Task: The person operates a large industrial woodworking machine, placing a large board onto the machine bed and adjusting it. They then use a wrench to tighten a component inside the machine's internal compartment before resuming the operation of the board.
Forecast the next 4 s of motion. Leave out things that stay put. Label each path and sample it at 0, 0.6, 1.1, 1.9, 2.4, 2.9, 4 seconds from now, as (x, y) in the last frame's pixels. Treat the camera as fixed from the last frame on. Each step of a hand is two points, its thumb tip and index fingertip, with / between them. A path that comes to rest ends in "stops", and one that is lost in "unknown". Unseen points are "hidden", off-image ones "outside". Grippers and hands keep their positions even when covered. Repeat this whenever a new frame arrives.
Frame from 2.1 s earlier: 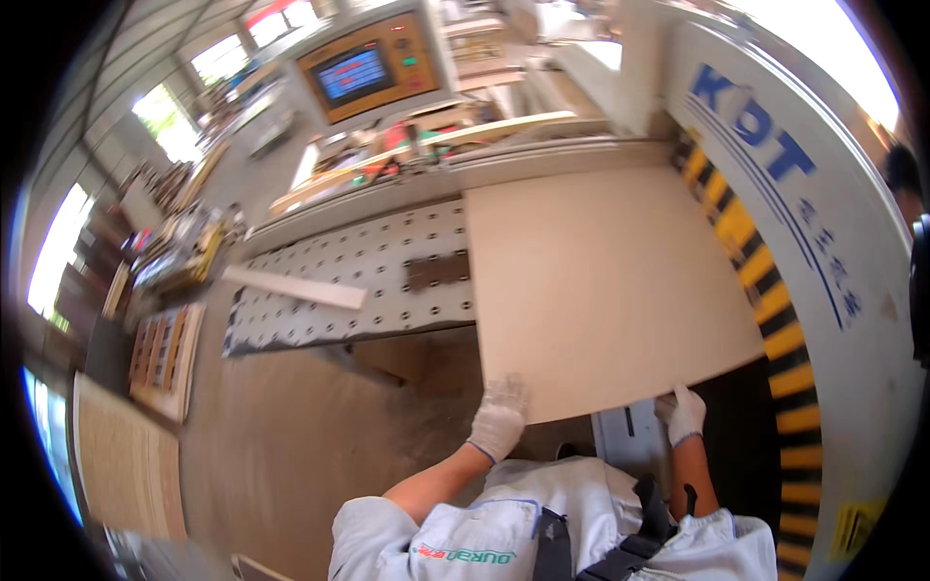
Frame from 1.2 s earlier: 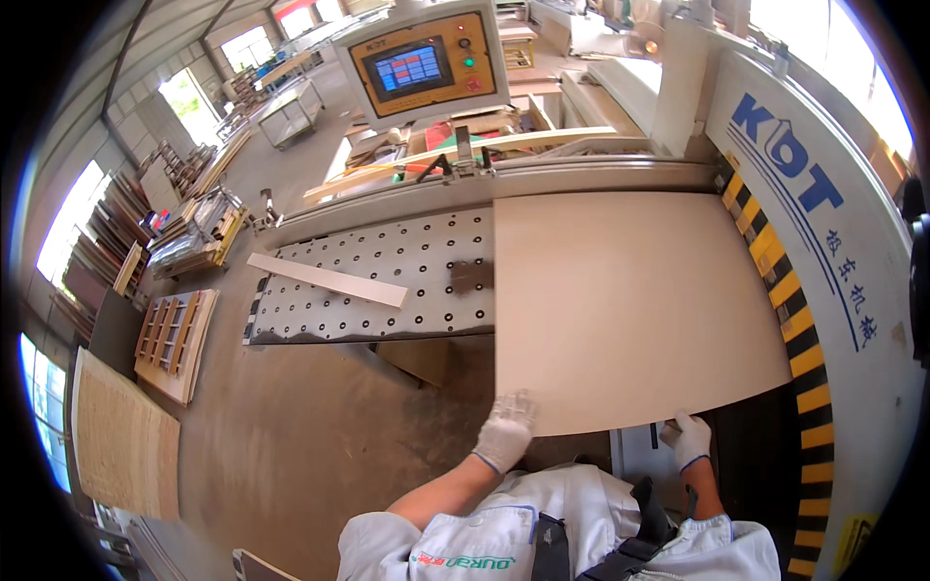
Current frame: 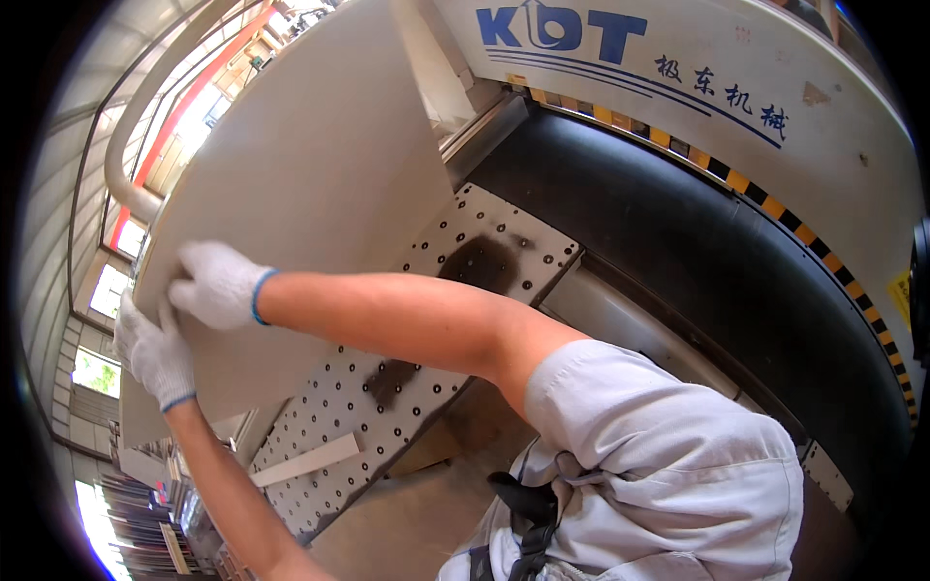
large beige laminated board: (298, 203) (266, 214) (266, 214) (257, 226) (256, 232) (256, 197) (276, 153)
narrow chipboard strip: hidden (619, 144) (606, 183) (591, 168) (444, 76) (334, 107) (311, 118)
left hand: (158, 295)/(124, 290) (130, 259)/(107, 273) (129, 246)/(107, 265) (128, 230)/(124, 254) (131, 227)/(127, 250) (177, 143)/(159, 149) (251, 49)/(246, 56)
right hand: (178, 288)/(188, 279) (626, 165)/(640, 143) (623, 208)/(623, 198) (581, 198)/(576, 161) (439, 65)/(442, 63) (329, 93)/(321, 105) (382, 185)/(378, 184)

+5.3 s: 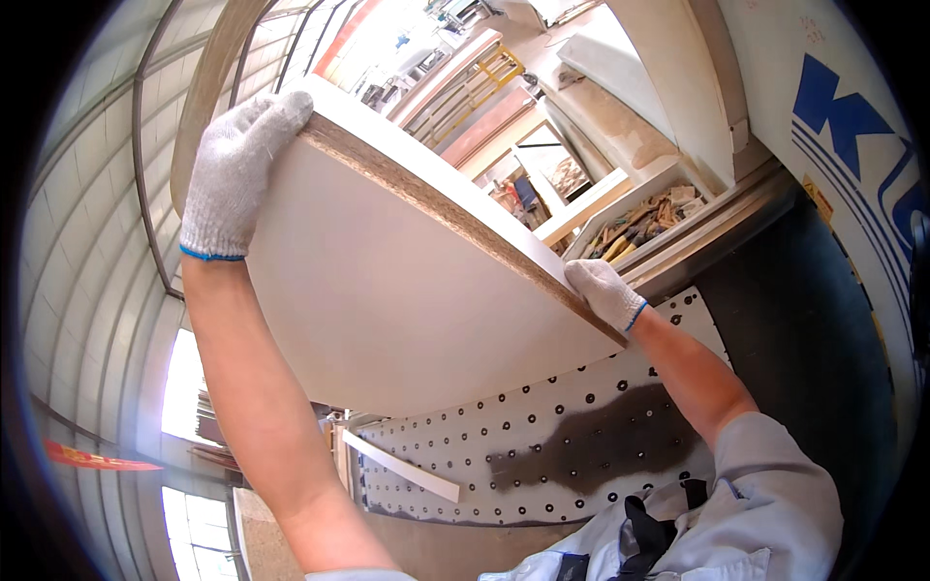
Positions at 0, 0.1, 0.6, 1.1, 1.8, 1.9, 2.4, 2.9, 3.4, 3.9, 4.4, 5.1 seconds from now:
large beige laminated board: (407, 283) (407, 284) (415, 292) (404, 291) (408, 287) (416, 290) (414, 290) (420, 302) (405, 306) (408, 296) (412, 284) (384, 305)
narrow chipboard strip: (458, 196) (458, 202) (458, 199) (459, 206) (459, 214) (462, 211) (470, 207) (476, 212) (480, 217) (481, 221) (500, 205) (457, 204)
left hand: (303, 93)/(309, 111) (302, 100)/(307, 119) (302, 120)/(313, 118) (300, 96)/(310, 94) (301, 95)/(307, 94) (296, 94)/(307, 95) (284, 101)/(291, 80) (281, 93)/(281, 82) (269, 83)/(271, 76) unknown
right hand: (565, 265)/(563, 288) (561, 266)/(562, 289) (555, 262)/(554, 290) (549, 260)/(547, 293) (564, 281)/(556, 284) (566, 282)/(556, 283) (565, 293)/(568, 278) (578, 298)/(575, 284) (591, 289)/(578, 292) (600, 303)/(597, 287) (585, 305)/(587, 290) (579, 328)/(570, 302)

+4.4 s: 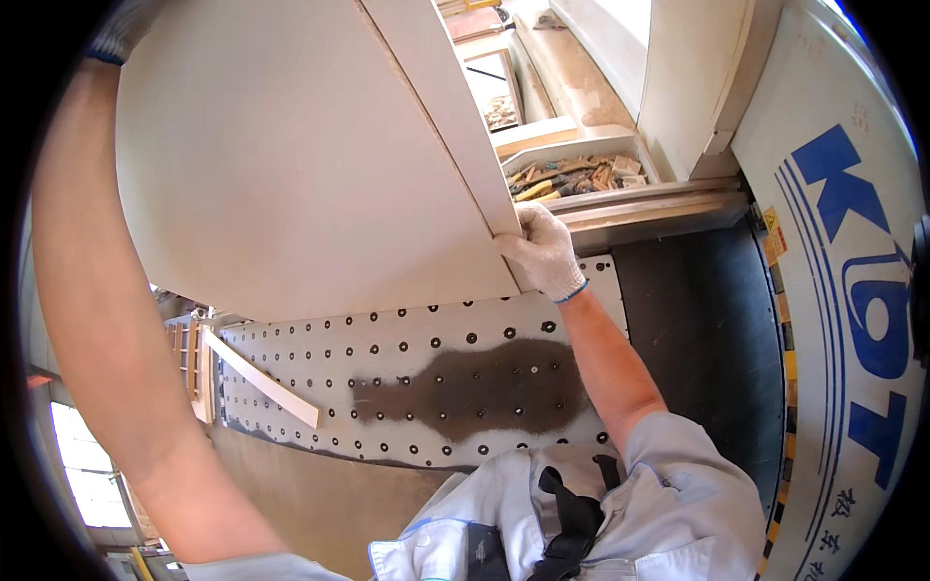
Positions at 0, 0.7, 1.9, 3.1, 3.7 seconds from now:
large beige laminated board: (298, 167) (255, 190) outside outside (252, 561)
narrow chipboard strip: (443, 94) (394, 72) (503, 545) (504, 529) (497, 507)
right hand: (489, 244)/(495, 228) (481, 267)/(477, 235) (473, 538)/(455, 539) (455, 540)/(441, 511) (449, 526)/(437, 485)

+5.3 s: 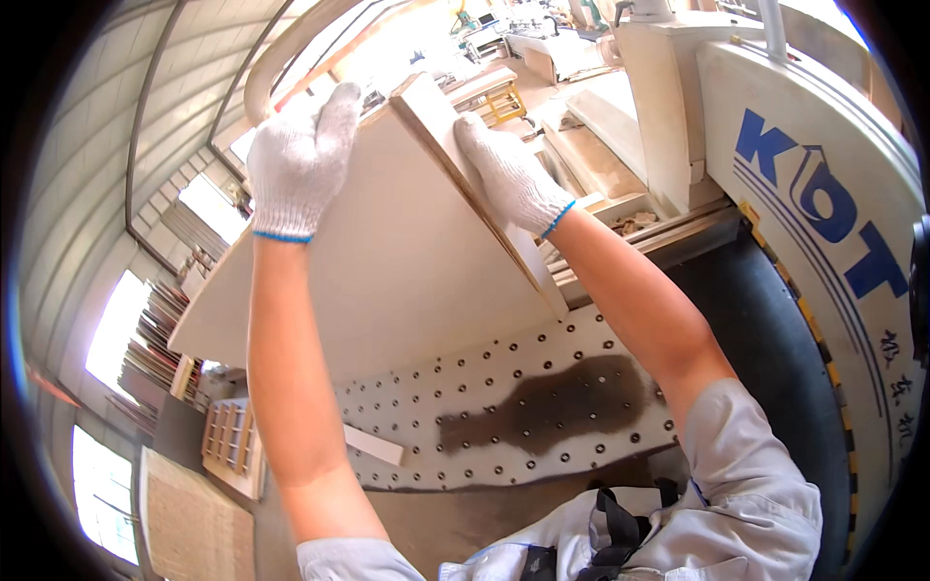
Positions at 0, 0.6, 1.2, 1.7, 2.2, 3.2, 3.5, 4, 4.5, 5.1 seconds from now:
large beige laminated board: (385, 261) (390, 221) (390, 216) (377, 234) (377, 248) (404, 236) (402, 239) (403, 241) (404, 240) (392, 226)
narrow chipboard strip: (480, 182) (456, 164) (460, 165) (462, 165) (441, 189) (486, 207) (486, 206) (493, 205) (494, 203) (500, 180)
left hand: (357, 91)/(346, 115) (352, 64)/(345, 97) (346, 66)/(343, 95) (345, 73)/(341, 97) (352, 61)/(336, 78) (356, 50)/(346, 58) (349, 49)/(344, 57) (345, 47)/(340, 50) (342, 46)/(336, 47) (354, 142)/(329, 125)
right hand: (458, 132)/(455, 148) (427, 100)/(410, 129) (421, 128)/(411, 140) (429, 147)/(411, 145) (512, 238)/(505, 266) (523, 281)/(522, 283) (522, 282)/(522, 283) (524, 280)/(527, 284) (525, 280)/(527, 282) (553, 282)/(558, 278)

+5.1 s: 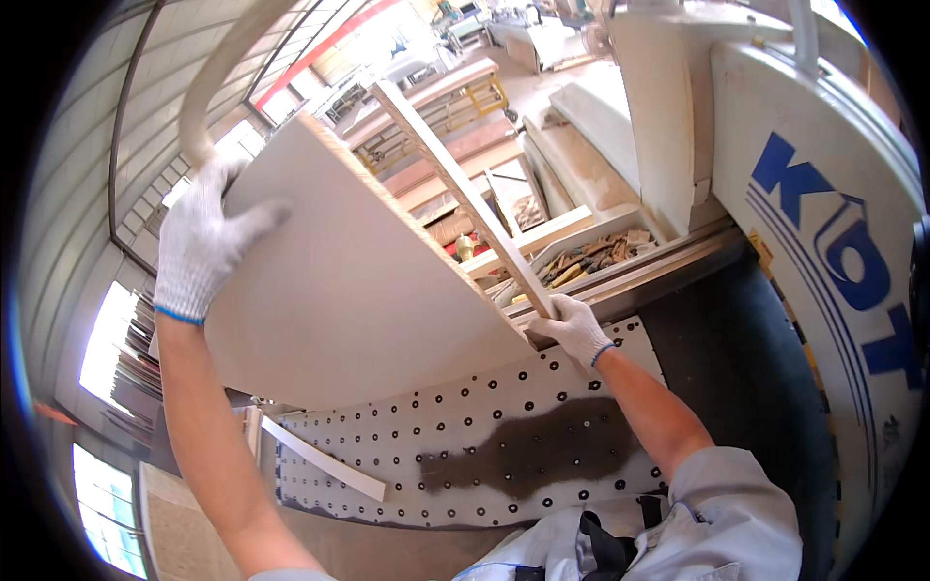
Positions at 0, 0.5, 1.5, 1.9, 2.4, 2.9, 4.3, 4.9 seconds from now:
large beige laminated board: (341, 283) (328, 580) (376, 551) (391, 555) (480, 565) (493, 568) hidden hidden
narrow chipboard strip: (472, 203) (574, 288) (641, 504) (583, 543) (695, 499) (324, 472) (253, 416) (240, 329)
wider beige laminated strip: (324, 462) (324, 462) (324, 462) (324, 462) (324, 462) (324, 462) (244, 405) (230, 322)
left hand: (273, 203)/(247, 176) (281, 560)/(277, 561) outside/(456, 569) (329, 534)/(331, 542) (420, 567)/(426, 567) (386, 569)/(396, 563) (261, 425)/(274, 422) (236, 327)/(238, 323)
right hand: (535, 323)/(540, 314) (607, 444)/(617, 435) (629, 564)/(633, 557) outside/(594, 580) outside/(710, 580) (387, 520)/(397, 507) (265, 434)/(275, 430) (272, 323)/(277, 313)

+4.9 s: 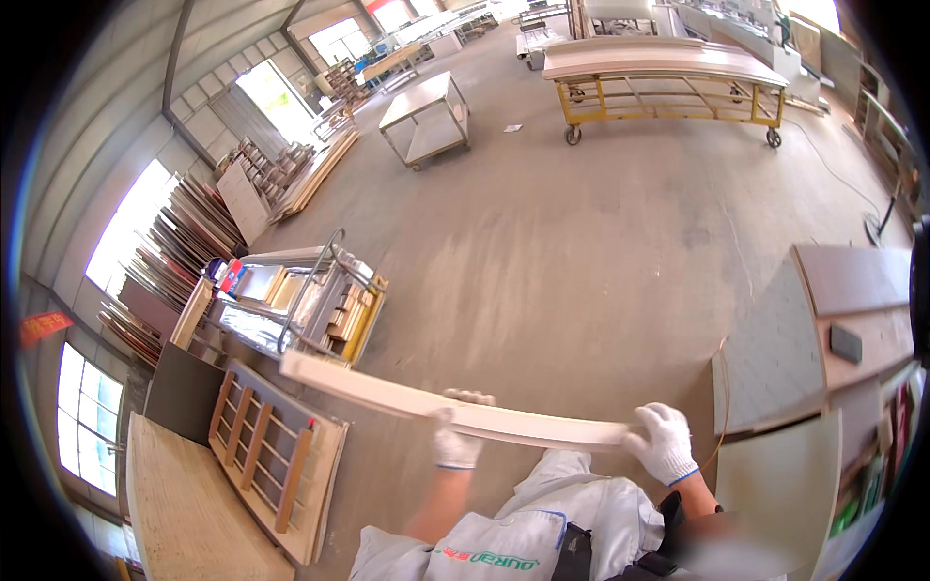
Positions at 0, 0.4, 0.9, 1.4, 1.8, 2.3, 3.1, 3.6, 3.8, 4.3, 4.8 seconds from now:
narrow chipboard strip: (472, 421) (569, 193) (682, 139) (795, 114) (833, 106) hidden hidden hidden hidden hidden hidden
wider beige laminated strip: (443, 402) (561, 136) (657, 94) (809, 92) (847, 95) hidden hidden hidden hidden hidden hidden
left hand: (455, 412)/(457, 394) (596, 158)/(592, 147) (692, 107)/(685, 108) (785, 88)/(787, 93) (833, 95)/(831, 96) unknown
right hand: (627, 440)/(643, 410) (727, 240)/(722, 248) (776, 190)/(771, 200) (849, 205)/(846, 206) (890, 240)/(889, 252) unknown

